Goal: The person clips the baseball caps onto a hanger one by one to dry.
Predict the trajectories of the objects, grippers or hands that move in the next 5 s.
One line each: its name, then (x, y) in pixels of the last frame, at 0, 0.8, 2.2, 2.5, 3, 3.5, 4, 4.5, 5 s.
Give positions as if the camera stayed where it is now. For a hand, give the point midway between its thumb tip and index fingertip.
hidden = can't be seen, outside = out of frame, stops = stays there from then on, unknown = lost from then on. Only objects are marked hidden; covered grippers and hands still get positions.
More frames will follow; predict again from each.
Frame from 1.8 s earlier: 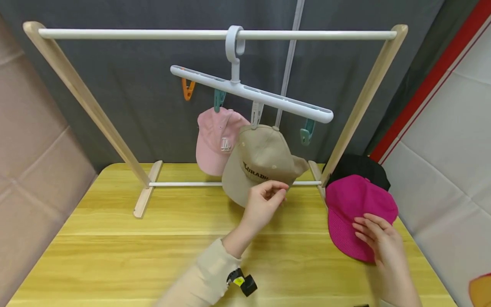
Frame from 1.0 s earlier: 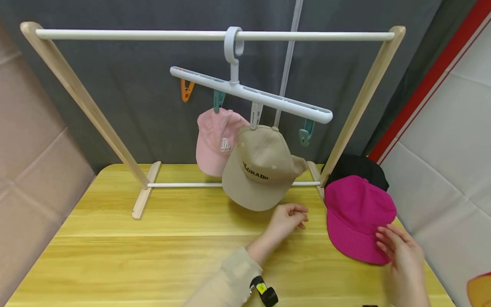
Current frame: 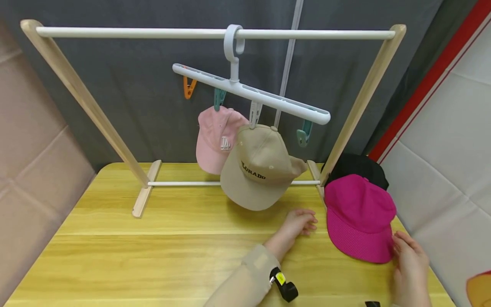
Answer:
magenta baseball cap: (360, 217) (360, 217) (356, 219) (355, 220) (350, 221) (347, 219) (345, 213) stops
left hand: (316, 218) (322, 219) (324, 224) (324, 225) (318, 220) (316, 215) (313, 209) (310, 208) (308, 207)
right hand: (397, 233) (396, 234) (387, 235) (385, 234) (381, 233) (379, 227) (381, 223) (384, 221) (387, 220)

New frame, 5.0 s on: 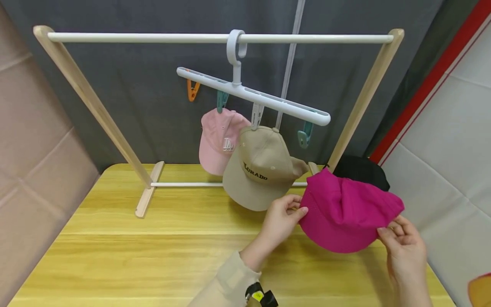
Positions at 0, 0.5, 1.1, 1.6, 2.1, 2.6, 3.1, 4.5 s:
magenta baseball cap: (348, 211) (340, 211) (327, 207) (311, 204) (293, 200) (274, 196) (255, 192) (210, 181)
left hand: (308, 207) (299, 208) (283, 208) (266, 207) (248, 201) (229, 199) (212, 196) (170, 185)
right hand: (386, 221) (380, 218) (371, 213) (355, 210) (335, 205) (317, 203) (298, 198) (250, 177)

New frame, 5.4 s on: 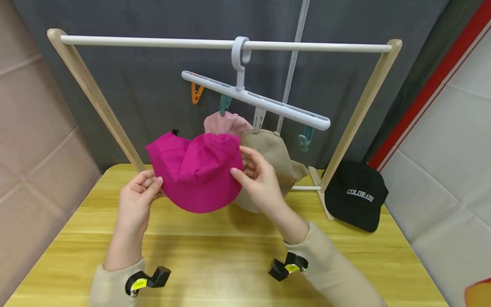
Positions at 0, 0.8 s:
magenta baseball cap: (197, 171) (190, 163)
right hand: (232, 160) (219, 159)

